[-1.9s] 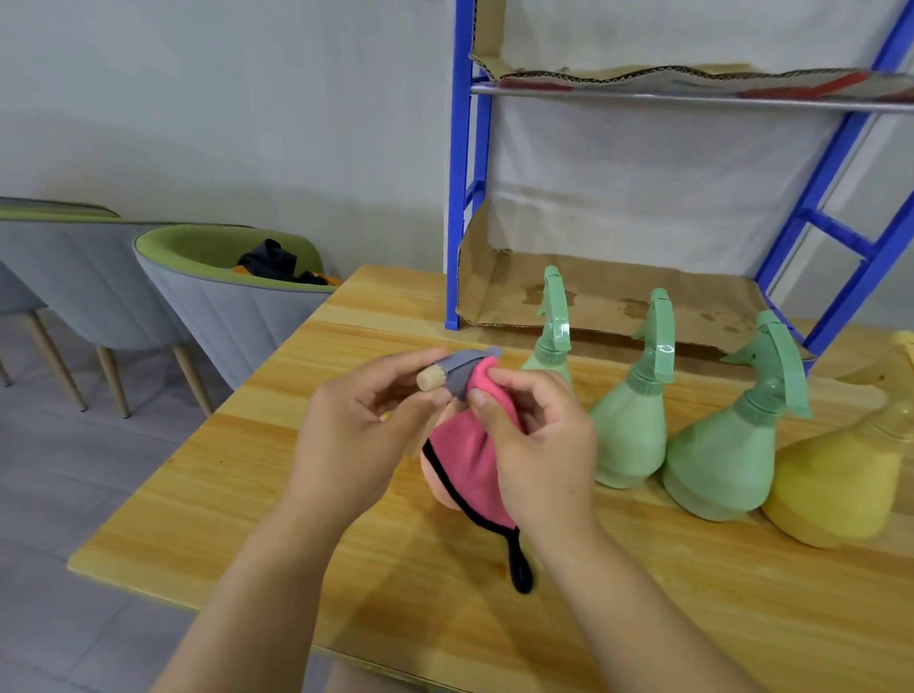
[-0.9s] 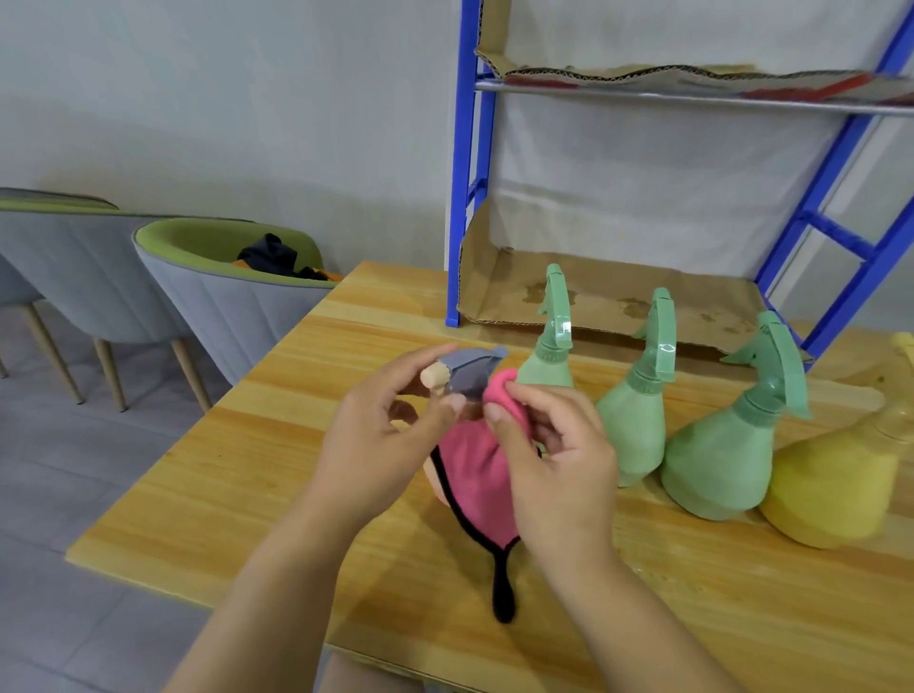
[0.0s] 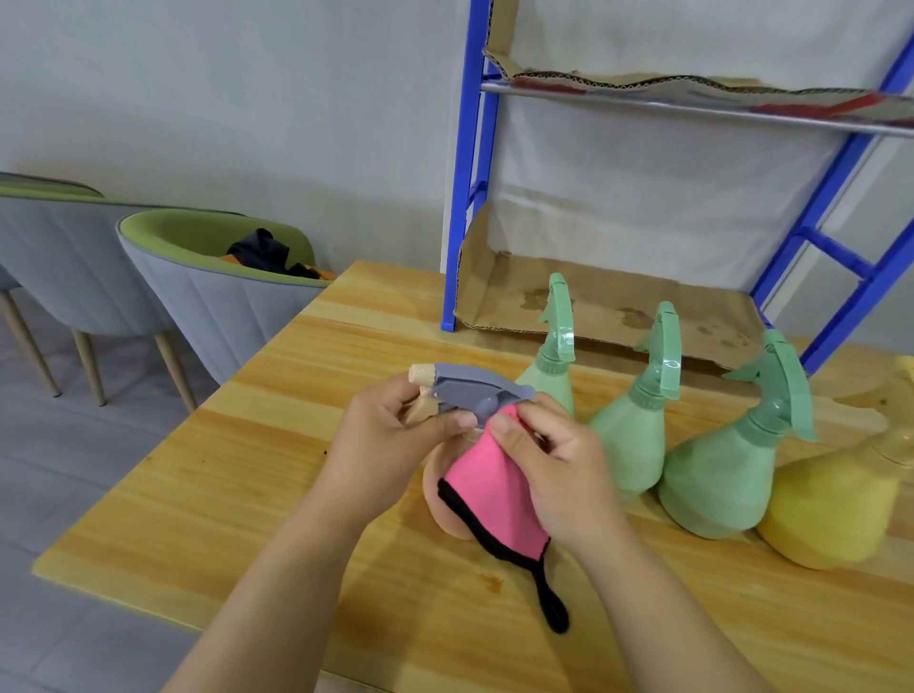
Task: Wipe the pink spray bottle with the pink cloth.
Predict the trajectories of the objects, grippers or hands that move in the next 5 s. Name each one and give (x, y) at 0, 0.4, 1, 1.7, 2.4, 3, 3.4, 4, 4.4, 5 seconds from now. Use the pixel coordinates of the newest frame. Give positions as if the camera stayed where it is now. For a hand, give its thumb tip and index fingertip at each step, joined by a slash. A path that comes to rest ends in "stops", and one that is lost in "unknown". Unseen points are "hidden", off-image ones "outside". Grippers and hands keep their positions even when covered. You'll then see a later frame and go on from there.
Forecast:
pink spray bottle: (458, 454) (459, 460) (463, 443) (455, 456) (439, 475) (453, 485) (457, 481) (464, 478) (471, 452) (507, 434)
pink cloth with black trim: (496, 493) (492, 517) (481, 521) (473, 498) (481, 504) (487, 535) (496, 549) (486, 538) (490, 512) (536, 481)
left hand: (472, 416)/(474, 386) (479, 422)/(404, 419) (496, 436)/(474, 409) (495, 436)/(483, 403) (464, 442)/(468, 407) (484, 452)/(469, 419) (441, 491)/(443, 423) (486, 514)/(463, 448) (493, 478)/(465, 431) (496, 448)/(496, 388)
right hand: (487, 417)/(485, 438) (493, 438)/(488, 434) (481, 440)/(471, 423) (467, 408)/(453, 381) (462, 426)/(430, 432) (486, 471)/(467, 441) (502, 495)/(494, 434) (492, 494)/(505, 435) (501, 460)/(509, 395) (563, 420)/(547, 357)

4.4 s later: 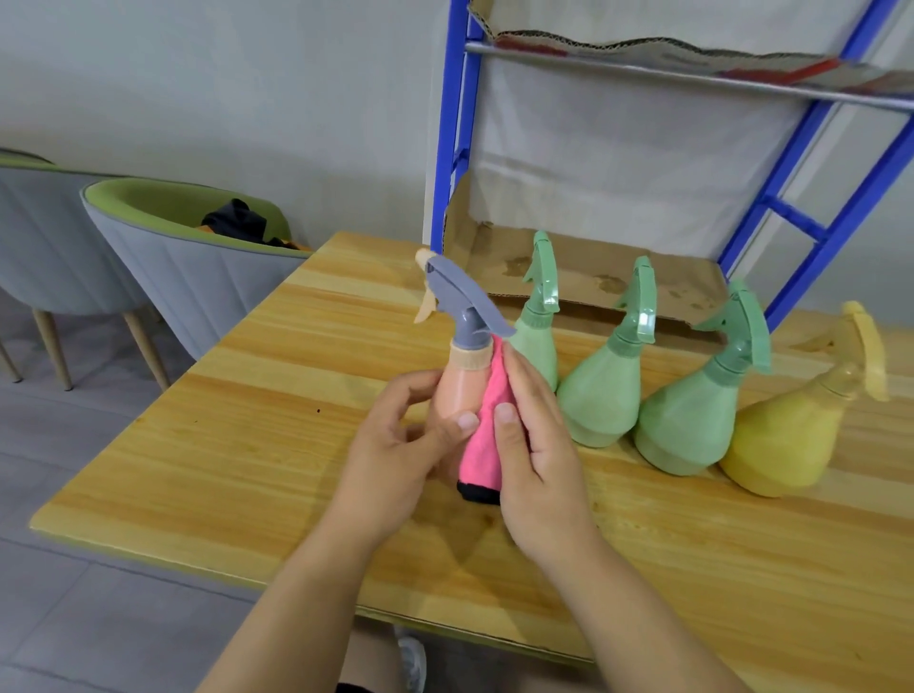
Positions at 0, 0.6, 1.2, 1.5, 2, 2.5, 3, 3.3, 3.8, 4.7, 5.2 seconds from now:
pink spray bottle: (466, 390) (503, 359) (522, 362) (539, 366) (544, 371) (540, 376) (543, 372) (542, 361) (546, 361) (521, 315) (531, 316)
pink cloth with black trim: (484, 443) (530, 399) (544, 402) (582, 403) (584, 415) (585, 415) (591, 408) (571, 395) (580, 398) (595, 400) (593, 411)
left hand: (487, 413)/(458, 376) (492, 372)/(489, 327) (528, 415)/(500, 327) (511, 394)/(513, 357) (507, 384)/(520, 368) (495, 381)/(519, 362) (504, 390)/(504, 367) (541, 408)/(510, 335) (527, 385)/(500, 345) (551, 353)/(514, 317) (545, 365)/(508, 311)
right hand: (493, 397)/(500, 337) (554, 343)/(538, 288) (567, 345)/(556, 285) (598, 342)/(559, 317) (603, 359)/(579, 309) (592, 335)/(552, 310) (595, 341)/(562, 291) (599, 330)/(579, 283) (596, 332)/(579, 285) (605, 338)/(553, 313) (618, 347)/(553, 305)

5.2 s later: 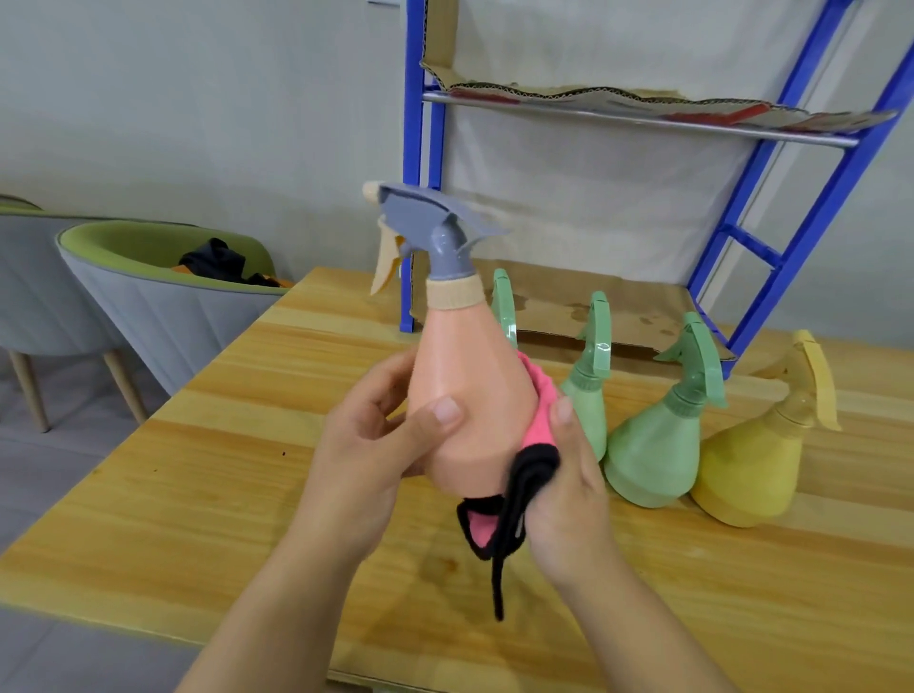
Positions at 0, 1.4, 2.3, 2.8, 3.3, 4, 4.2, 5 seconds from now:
pink spray bottle: (466, 364) (489, 358) (492, 356) (495, 353) (497, 357) (402, 401) (396, 413) (406, 353)
pink cloth with black trim: (531, 457) (541, 447) (546, 443) (540, 440) (543, 445) (509, 474) (502, 483) (451, 495)
left hand: (472, 417)/(453, 355) (512, 441)/(478, 346) (513, 425)/(482, 369) (513, 422)/(490, 348) (505, 425)/(493, 354) (430, 459)/(391, 381) (414, 466)/(378, 395) (449, 425)/(411, 352)
right hand: (548, 394)/(494, 349) (572, 376)/(526, 328) (577, 364)/(528, 353) (575, 364)/(528, 355) (586, 373)/(536, 357) (502, 414)/(487, 410) (483, 431)/(488, 408) (513, 404)/(429, 428)

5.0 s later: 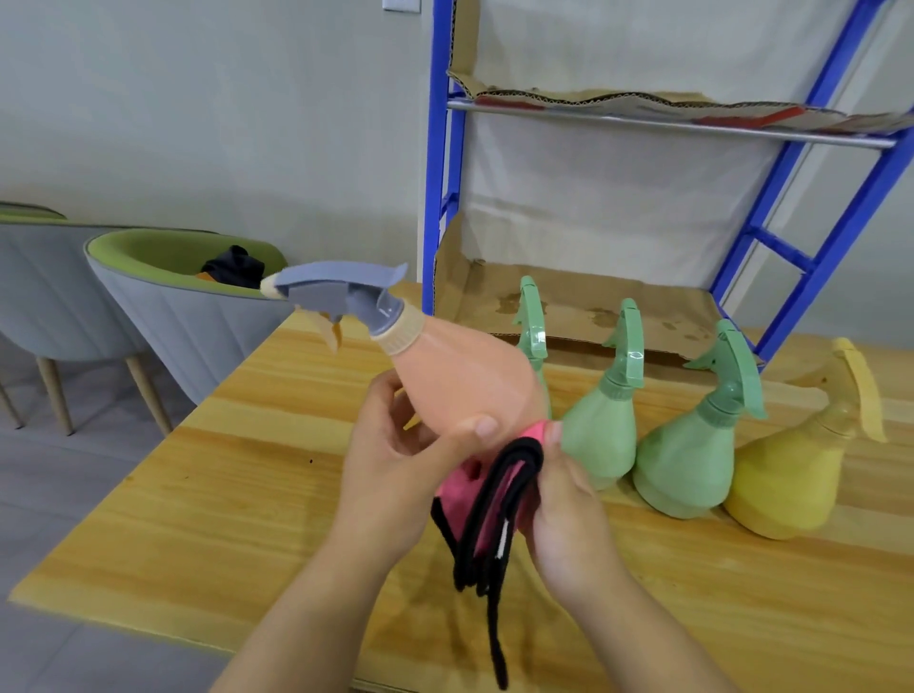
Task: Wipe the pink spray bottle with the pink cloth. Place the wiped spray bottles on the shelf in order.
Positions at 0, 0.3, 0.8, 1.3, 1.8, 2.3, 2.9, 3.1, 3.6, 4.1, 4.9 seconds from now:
pink spray bottle: (443, 364) (449, 370) (431, 415) (435, 394) (433, 382) stops
pink cloth with black trim: (488, 507) (510, 527) (542, 504) (550, 507) (570, 501) (649, 522) outside outside outside stops
green spray bottle: (694, 439) (694, 439) (694, 439) (694, 439) (694, 439) (694, 439) (694, 439) (694, 439) (694, 439) (694, 439) (768, 421)
yellow spray bottle: (797, 462) (797, 462) (797, 462) (797, 462) (797, 462) (797, 462) (797, 462) (797, 462) (797, 462) (797, 462) (866, 429)
left hand: (490, 438)/(445, 362) (486, 429)/(435, 358) (450, 454)/(411, 399) (446, 433)/(408, 379) (487, 420)/(468, 391) (628, 480)/(630, 489) outside outside (833, 568)/(809, 545) (737, 461)/(688, 398) (843, 368)/(789, 371)
right hand: (551, 415)/(465, 439) (533, 437)/(475, 464) (514, 452)/(516, 421) (517, 445)/(542, 391) (578, 452)/(565, 430) (674, 485)/(743, 489) outside outside outside (797, 453)/(806, 431) (859, 386)/(884, 402)

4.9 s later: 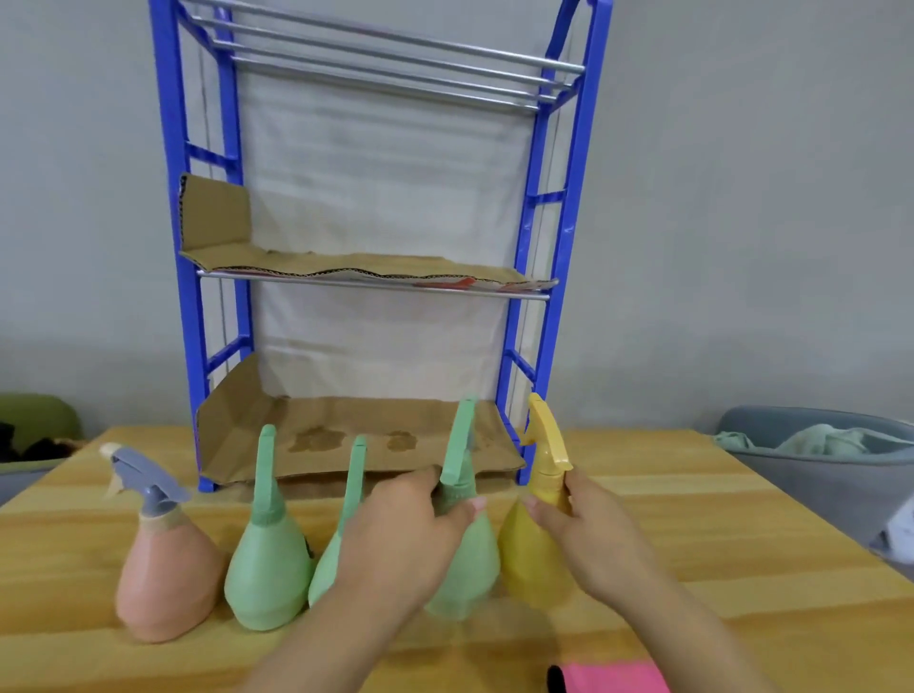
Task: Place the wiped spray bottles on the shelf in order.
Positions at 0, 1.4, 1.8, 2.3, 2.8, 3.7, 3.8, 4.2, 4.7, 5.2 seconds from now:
green spray bottle: (269, 550) (269, 550) (269, 550) (269, 550) (269, 550) (276, 545) (278, 545) (312, 505) (377, 408) (400, 401)
green spray bottle: (338, 550) (338, 550) (338, 550) (338, 550) (338, 550) (344, 560) (344, 559) (395, 550) (470, 418) (473, 396)
green spray bottle: (461, 536) (313, 225) stops
yellow spray bottle: (537, 526) (466, 234) stops
left hand: (484, 483)/(460, 489) (332, 184)/(315, 201) (331, 188)/(313, 204) (319, 229)/(298, 224) (301, 493)/(281, 480) (293, 526)/(264, 509) (295, 524)/(268, 509) (336, 474)/(322, 462) (394, 388)/(378, 379) (414, 383)/(399, 386)
right hand: (522, 490)/(542, 500) (455, 201)/(467, 214) (453, 202)/(464, 219) (461, 199)/(489, 212) (414, 403)/(442, 391) (323, 544)/(354, 511) (324, 538)/(356, 513) (381, 513)/(404, 518) (463, 390)/(477, 399) (467, 377)/(472, 382)

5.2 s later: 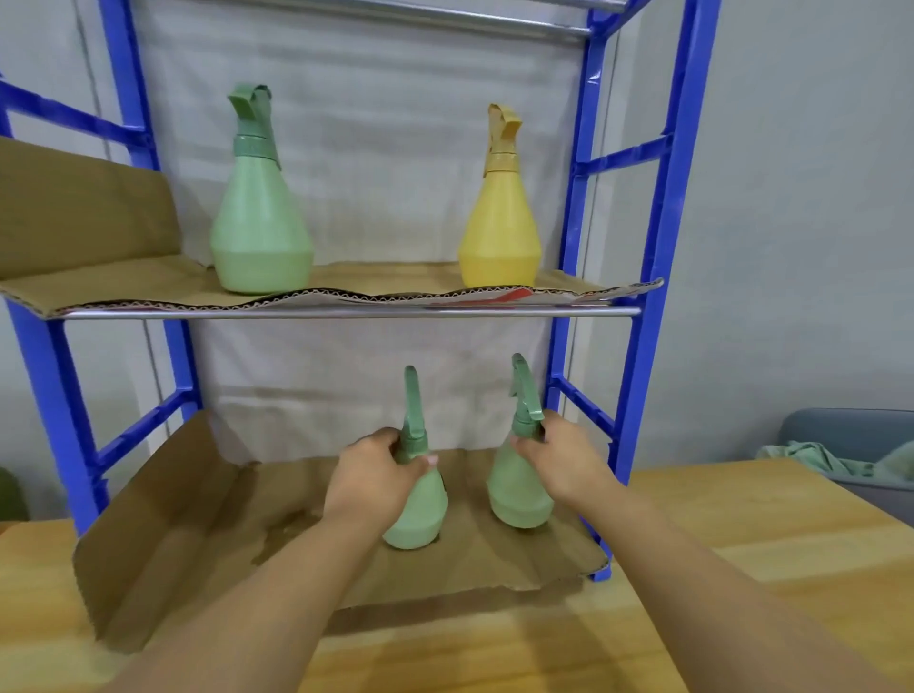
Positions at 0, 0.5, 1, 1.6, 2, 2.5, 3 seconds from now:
pink spray bottle: outside outside outside outside outside outside (262, 536)
left hand: (435, 449)/(412, 452) (405, 459)/(384, 452) outside outside outside outside outside
right hand: (512, 432)/(519, 439) (525, 448)/(542, 456) (533, 690)/(556, 667) outside outside outside (230, 476)/(289, 481)

